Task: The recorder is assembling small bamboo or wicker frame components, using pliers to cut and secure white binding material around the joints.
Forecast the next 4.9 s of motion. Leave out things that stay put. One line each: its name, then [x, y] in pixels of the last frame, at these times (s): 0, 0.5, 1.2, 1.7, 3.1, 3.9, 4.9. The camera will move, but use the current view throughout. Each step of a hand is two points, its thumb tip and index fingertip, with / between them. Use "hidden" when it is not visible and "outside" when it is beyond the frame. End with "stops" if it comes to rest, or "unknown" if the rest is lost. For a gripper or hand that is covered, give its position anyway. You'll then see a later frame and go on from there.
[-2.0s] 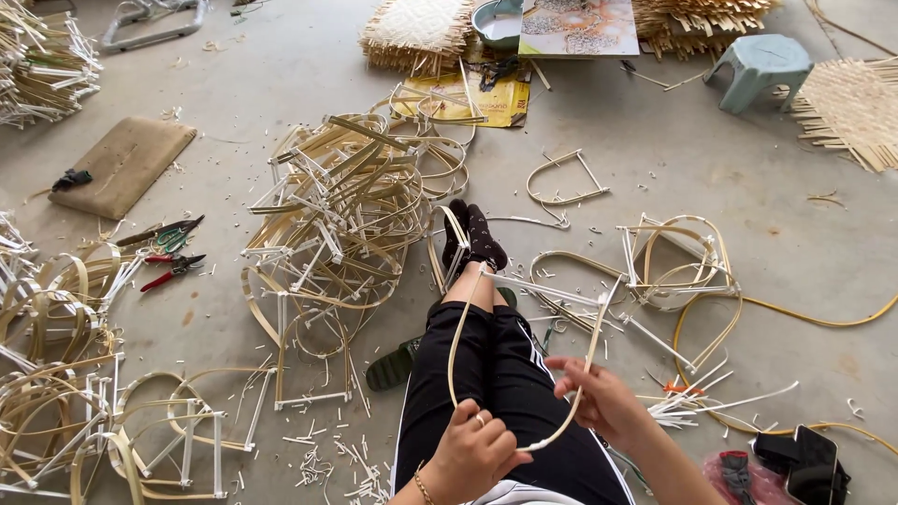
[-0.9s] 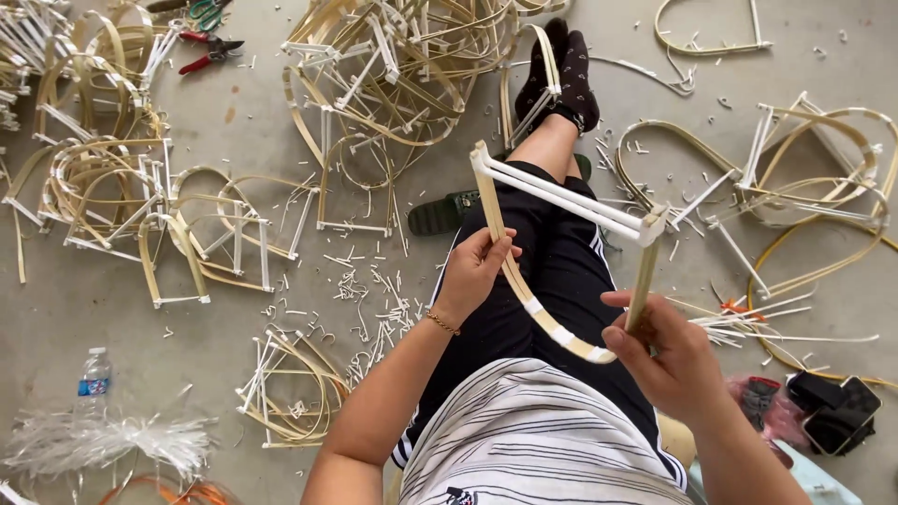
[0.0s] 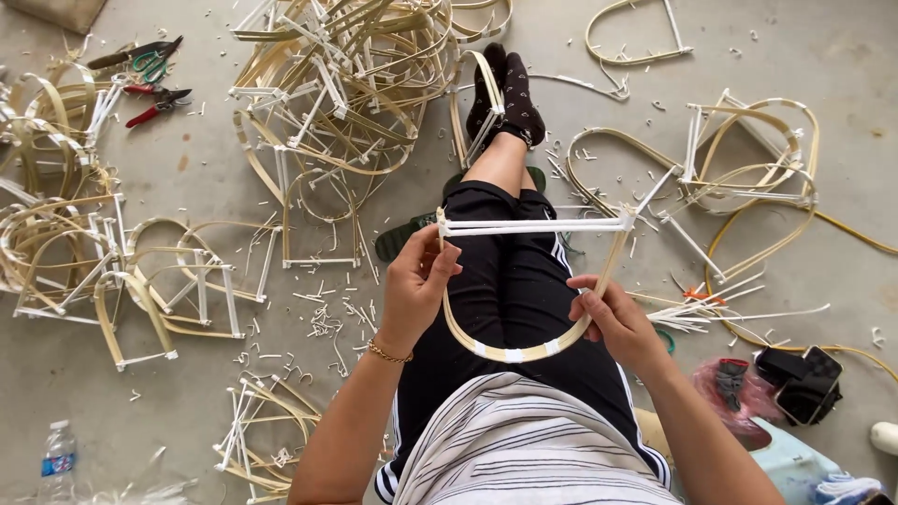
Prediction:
U-shaped bamboo frame with white crossbar: [530, 285] [440, 337] [424, 355] [481, 306] [487, 417] [472, 399] [482, 389]
red-handled cutting pliers: hidden hidden [624, 332] [624, 332] [570, 348] [544, 338] [567, 276]
left hand: [453, 250]/[448, 227] [505, 334]/[498, 333] [518, 371]/[508, 361] [494, 311]/[502, 274] [515, 302]/[529, 302] [494, 306]/[505, 309] [517, 314]/[519, 328]
right hand: [589, 295]/[572, 286] [566, 324]/[549, 325] [525, 356]/[534, 374] [637, 261]/[635, 260] [586, 400]/[567, 328] [550, 368]/[545, 330] [561, 327]/[555, 273]

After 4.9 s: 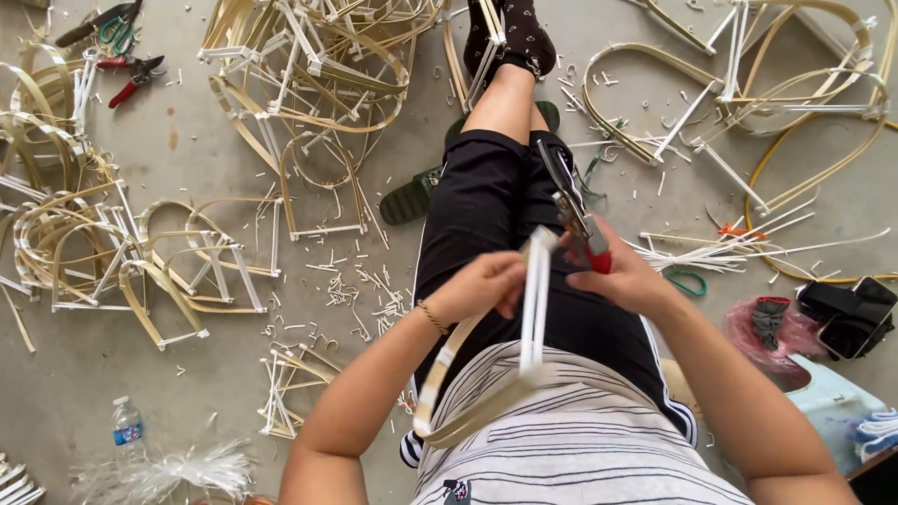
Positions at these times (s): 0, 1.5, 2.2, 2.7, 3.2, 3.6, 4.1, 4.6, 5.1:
U-shaped bamboo frame with white crossbar: [690, 20] outside [734, 45] [587, 100] [551, 114] [480, 151] [501, 162] [502, 179] [496, 176]
red-handled cutting pliers: [579, 224] [621, 245] stops
green-handled scissors: [676, 281] [676, 281] [676, 281] [676, 281] [642, 282] [742, 291] [591, 307] [574, 303] [577, 314]
left hand: [524, 271]/[527, 285] [462, 205]/[436, 164] [587, 200]/[588, 182] [450, 176]/[474, 171] [482, 198]/[510, 191] [487, 198]/[525, 184] [516, 208]/[559, 192] [522, 224]/[559, 206] [504, 196]/[527, 158]
right hand: [572, 284]/[564, 225] [667, 25]/[679, 11] [753, 133]/[784, 114] [675, 264]/[675, 250] [645, 298]/[665, 279] [740, 291]/[756, 282] [609, 287]/[568, 327] [582, 275]/[562, 315] [606, 289]/[556, 331]

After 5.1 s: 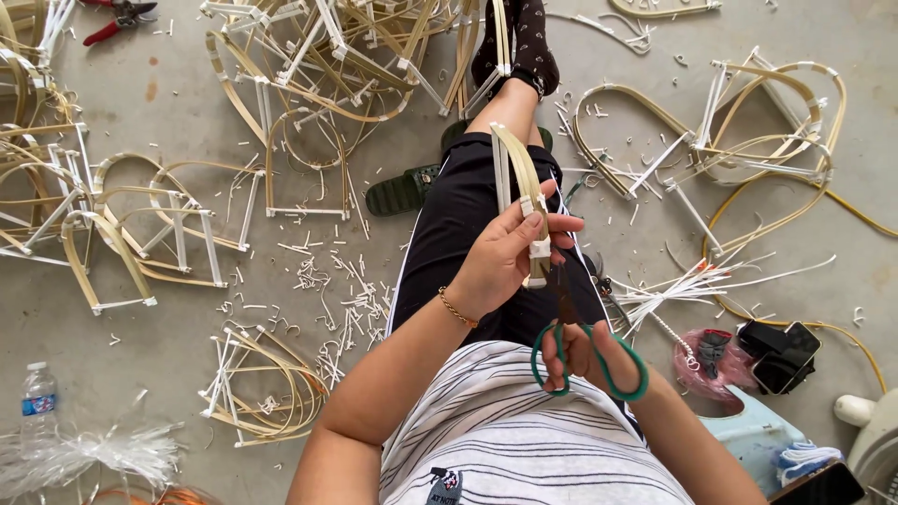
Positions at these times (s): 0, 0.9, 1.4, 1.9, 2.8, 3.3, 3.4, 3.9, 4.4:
U-shaped bamboo frame with white crossbar: [522, 196] [525, 210] [533, 209] [526, 213] [554, 142] [571, 244] [551, 267] [577, 256] [554, 361]
green-handled scissors: [579, 339] [566, 332] [596, 314] [567, 338] [626, 327] [648, 331] stops
left hand: [534, 216]/[556, 185] [530, 222]/[555, 197] [542, 237]/[562, 205] [520, 176]/[541, 163] [555, 251]/[580, 220] [534, 294]/[543, 271] [533, 310]/[532, 282] [539, 317]/[545, 258] [565, 467]/[542, 425]
right hand: [611, 319]/[553, 354] [575, 302]/[557, 343] [596, 297]/[589, 332] [582, 324]/[544, 350] [622, 319]/[641, 303] [595, 266]/[603, 227] [581, 286]/[586, 267] [700, 241]/[665, 270] [607, 443]/[634, 432]

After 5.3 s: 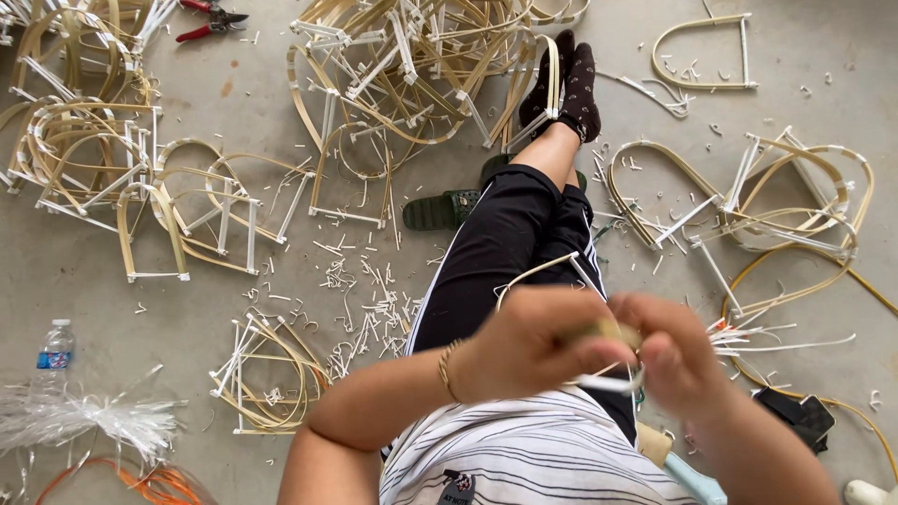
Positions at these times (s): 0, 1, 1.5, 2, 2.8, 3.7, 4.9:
U-shaped bamboo frame with white crossbar: [603, 351] [492, 323] [561, 284] [590, 273] hidden hidden hidden
thin bamboo hoop with white crossbar: [547, 281] [547, 281] [547, 281] [534, 279] [259, 438] hidden hidden
U-shaped bamboo frame with white crossbar: [659, 192] [659, 192] [659, 192] [659, 192] [659, 192] [659, 192] [627, 315]
left hand: [620, 361]/[601, 353] [472, 298]/[468, 317] [466, 192]/[464, 188] [487, 252]/[485, 242] [256, 395]/[267, 388] [489, 262]/[475, 220] [629, 298]/[653, 245]
right hand: [659, 348]/[629, 355] [516, 339]/[528, 336] [668, 291]/[650, 281] [676, 309]/[658, 299] unknown

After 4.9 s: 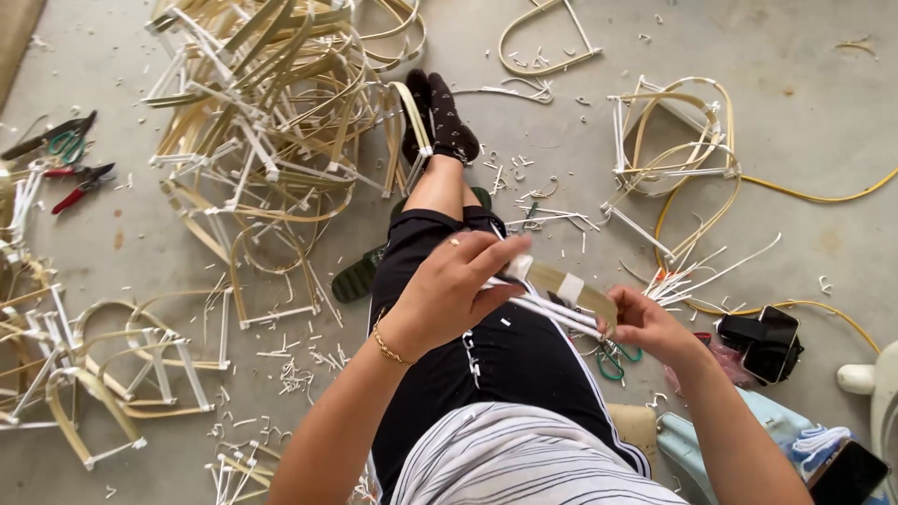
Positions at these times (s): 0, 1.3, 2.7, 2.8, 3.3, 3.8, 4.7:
U-shaped bamboo frame with white crossbar: [554, 297] [514, 338] [516, 295] [507, 310] [505, 320] [511, 321] [459, 358]
left hand: [520, 297]/[518, 241] [482, 332]/[473, 351] [459, 357]/[436, 322] [426, 322]/[385, 283] [401, 298]/[383, 272] [427, 362]/[401, 331] [487, 296]/[489, 263]
right hand: [608, 330]/[609, 315] [534, 353]/[528, 342] [586, 270]/[560, 293] [579, 280]/[554, 304] [543, 338]/[534, 312] [533, 301]/[527, 304] [482, 323]/[474, 317]

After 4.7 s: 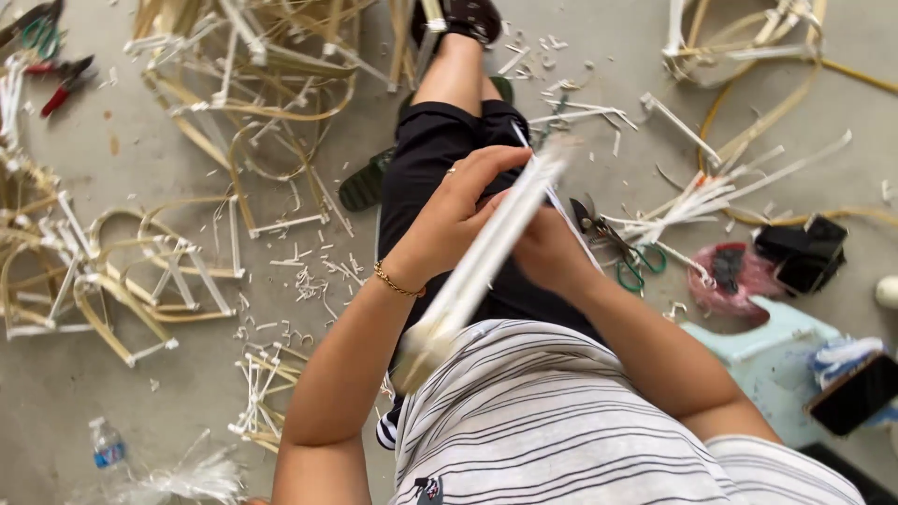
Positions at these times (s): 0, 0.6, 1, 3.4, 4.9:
U-shaped bamboo frame with white crossbar: [477, 267] [349, 220] [353, 235] hidden hidden
red-handled cutting pliers: [586, 224] [586, 224] [586, 224] [591, 162] [589, 167]
green-handled scissors: [631, 258] [663, 231] [654, 235] [788, 242] [788, 242]
left hand: [511, 195]/[516, 154] [427, 135]/[440, 156] [421, 170]/[432, 187] unknown
right hand: [504, 229]/[495, 222] [633, 240]/[650, 228] [631, 262]/[650, 238] [589, 188]/[571, 183] [589, 191]/[570, 188]

